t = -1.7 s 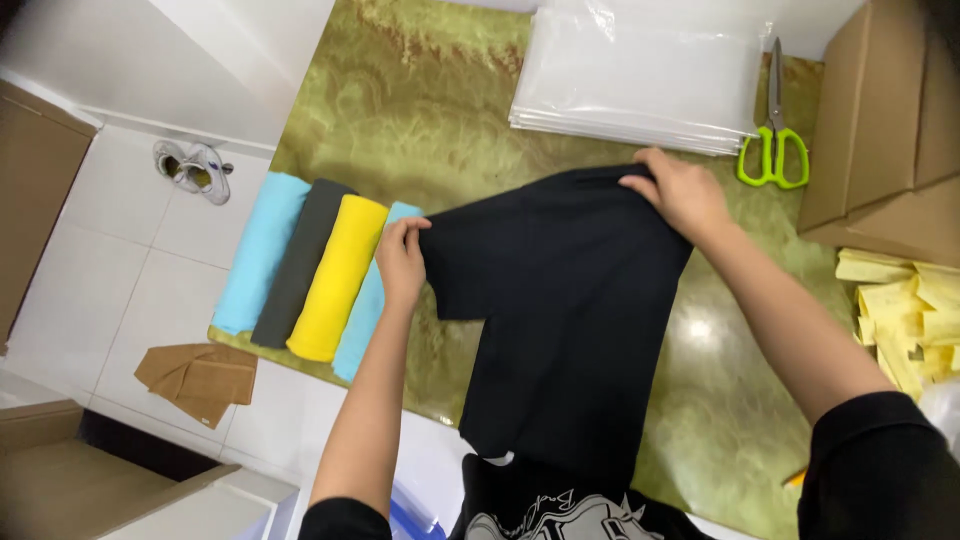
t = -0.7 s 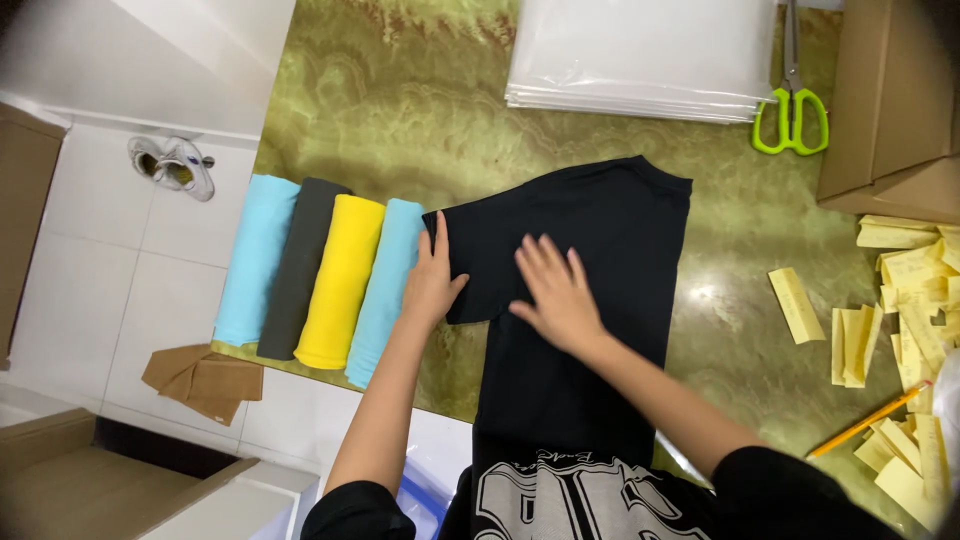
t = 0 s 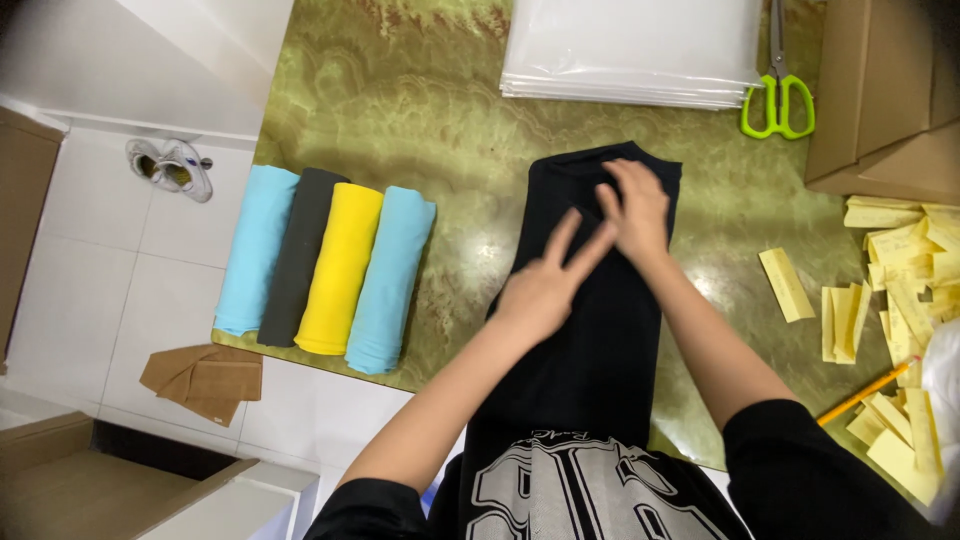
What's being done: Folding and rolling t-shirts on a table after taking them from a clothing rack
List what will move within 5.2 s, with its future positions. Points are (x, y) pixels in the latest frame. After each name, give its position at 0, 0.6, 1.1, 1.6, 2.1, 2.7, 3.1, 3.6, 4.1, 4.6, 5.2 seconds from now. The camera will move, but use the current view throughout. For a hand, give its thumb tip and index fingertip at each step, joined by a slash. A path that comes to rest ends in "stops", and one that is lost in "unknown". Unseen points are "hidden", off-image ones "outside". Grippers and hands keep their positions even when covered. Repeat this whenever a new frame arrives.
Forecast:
black t-shirt: (585, 300) (583, 289) (586, 295) (582, 303) (577, 315) (570, 321) (570, 337) (571, 345) (575, 311) (586, 281) (588, 280)
left hand: (556, 302)/(604, 227) (547, 183)/(525, 160) (535, 188)/(542, 181) (541, 205)/(539, 192) (533, 225)/(538, 220) (530, 242)/(532, 205) (526, 253)/(527, 249) (518, 299)/(525, 277) (524, 232)/(524, 218) (533, 191)/(523, 153) (512, 220)/(502, 219)
right hand: (600, 188)/(604, 164) (663, 183)/(684, 170) (665, 213)/(675, 201) (648, 224)/(665, 188) (657, 253)/(652, 236) (642, 259)/(648, 231) (644, 280)/(647, 266) (635, 300)/(648, 273) (640, 240)/(651, 218) (647, 170)/(670, 140) (662, 272)/(673, 277)

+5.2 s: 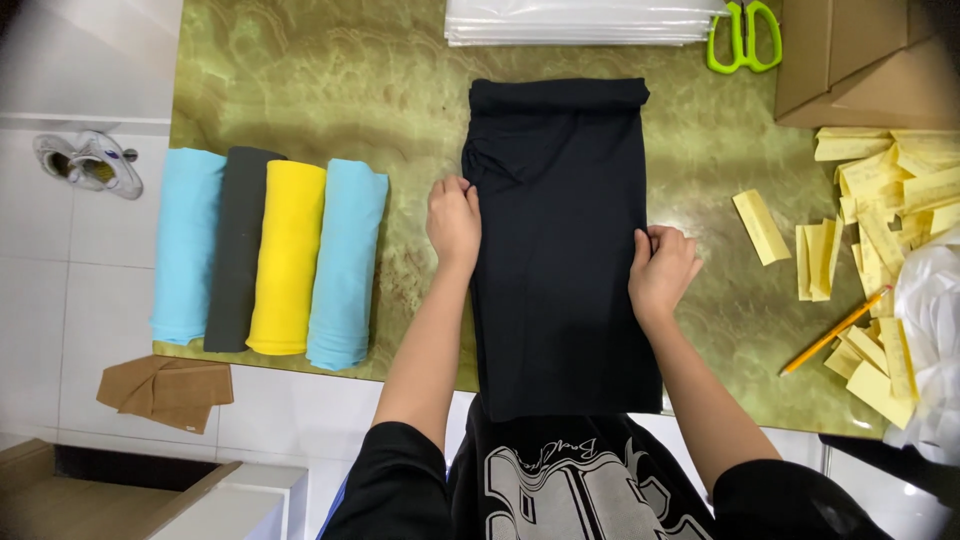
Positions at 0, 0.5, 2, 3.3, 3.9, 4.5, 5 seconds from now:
black t-shirt: (561, 247) (559, 249) (566, 294) (560, 283) (569, 265) (565, 262) (567, 280)
left hand: (474, 191)/(464, 191) (491, 265)/(473, 260) (477, 393)/(468, 393) (520, 332)/(495, 292) (491, 104)/(500, 87) (503, 154)/(504, 125) (510, 194)/(503, 196)
right hand: (636, 231)/(648, 235) (638, 275)/(657, 271) (663, 414)/(661, 411) (600, 358)/(612, 320) (637, 113)/(635, 103) (623, 156)/(636, 130) (629, 204)/(636, 188)

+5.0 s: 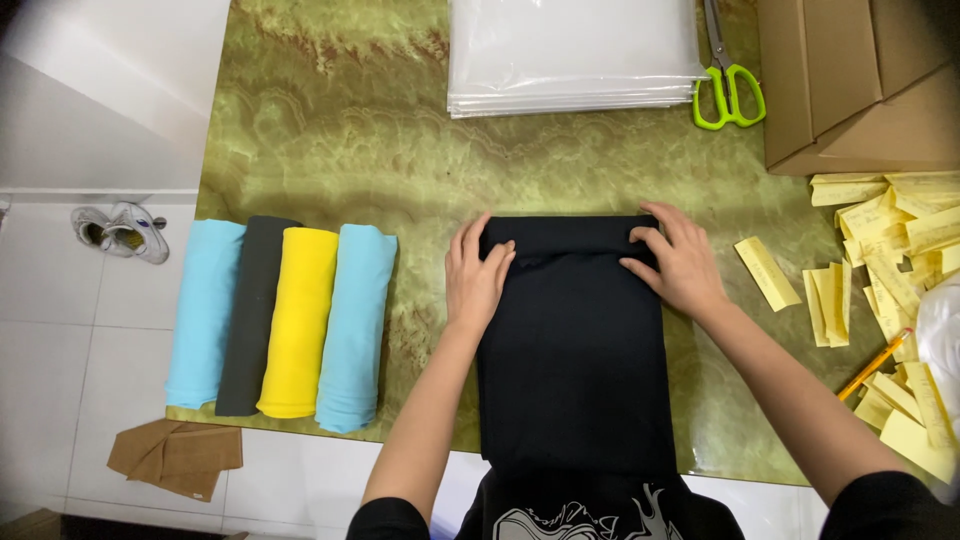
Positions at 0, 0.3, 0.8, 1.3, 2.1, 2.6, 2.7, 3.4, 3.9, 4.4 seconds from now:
black t-shirt: (574, 333) (572, 330) (575, 355) (575, 367) (573, 388) (571, 380) (572, 376) (562, 405) (567, 413) (555, 399)
left hand: (513, 250)/(506, 252) (510, 243)/(502, 208) (505, 295)/(506, 273) (499, 322)/(507, 309) (501, 344)/(503, 337) (502, 354)/(502, 337) (505, 349)/(504, 324) (514, 402)/(513, 374) (557, 404)/(533, 365) (542, 421)/(529, 395)
right hand: (631, 255)/(636, 240) (623, 245)/(636, 211) (636, 284)/(637, 259) (593, 301)/(597, 264) (589, 345)/(600, 333) (577, 328)/(582, 296) (576, 332)/(579, 307) (581, 381)/(582, 338) (584, 428)/(577, 400) (593, 400)/(585, 363)

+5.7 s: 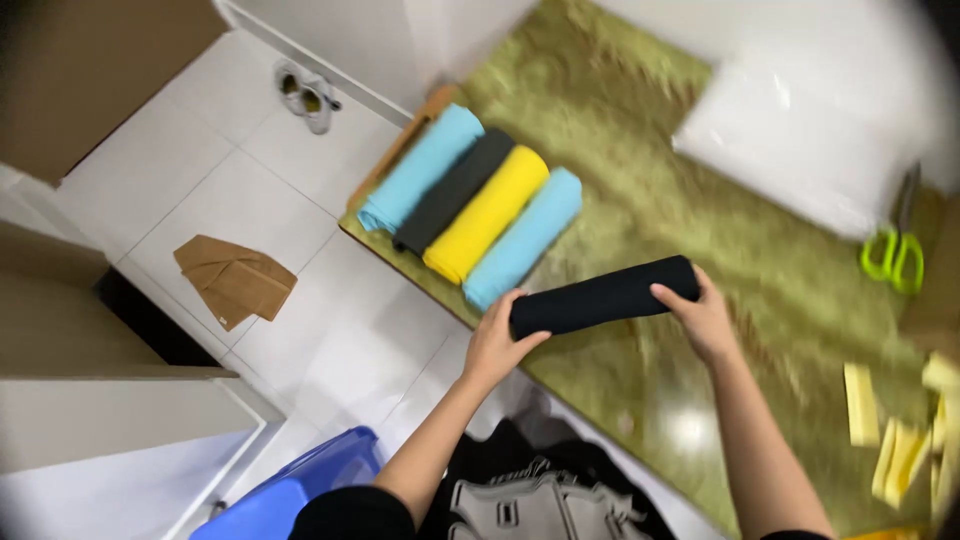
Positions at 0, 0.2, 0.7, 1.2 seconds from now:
black t-shirt: (603, 297) (539, 235) (448, 169) (455, 157)
left hand: (549, 336)/(524, 291) (496, 284)/(459, 256) (428, 224)/(390, 206) (432, 214)/(430, 162)
right hand: (647, 287)/(668, 262) (590, 196)/(606, 186) (475, 118)/(503, 106) (477, 136)/(504, 110)

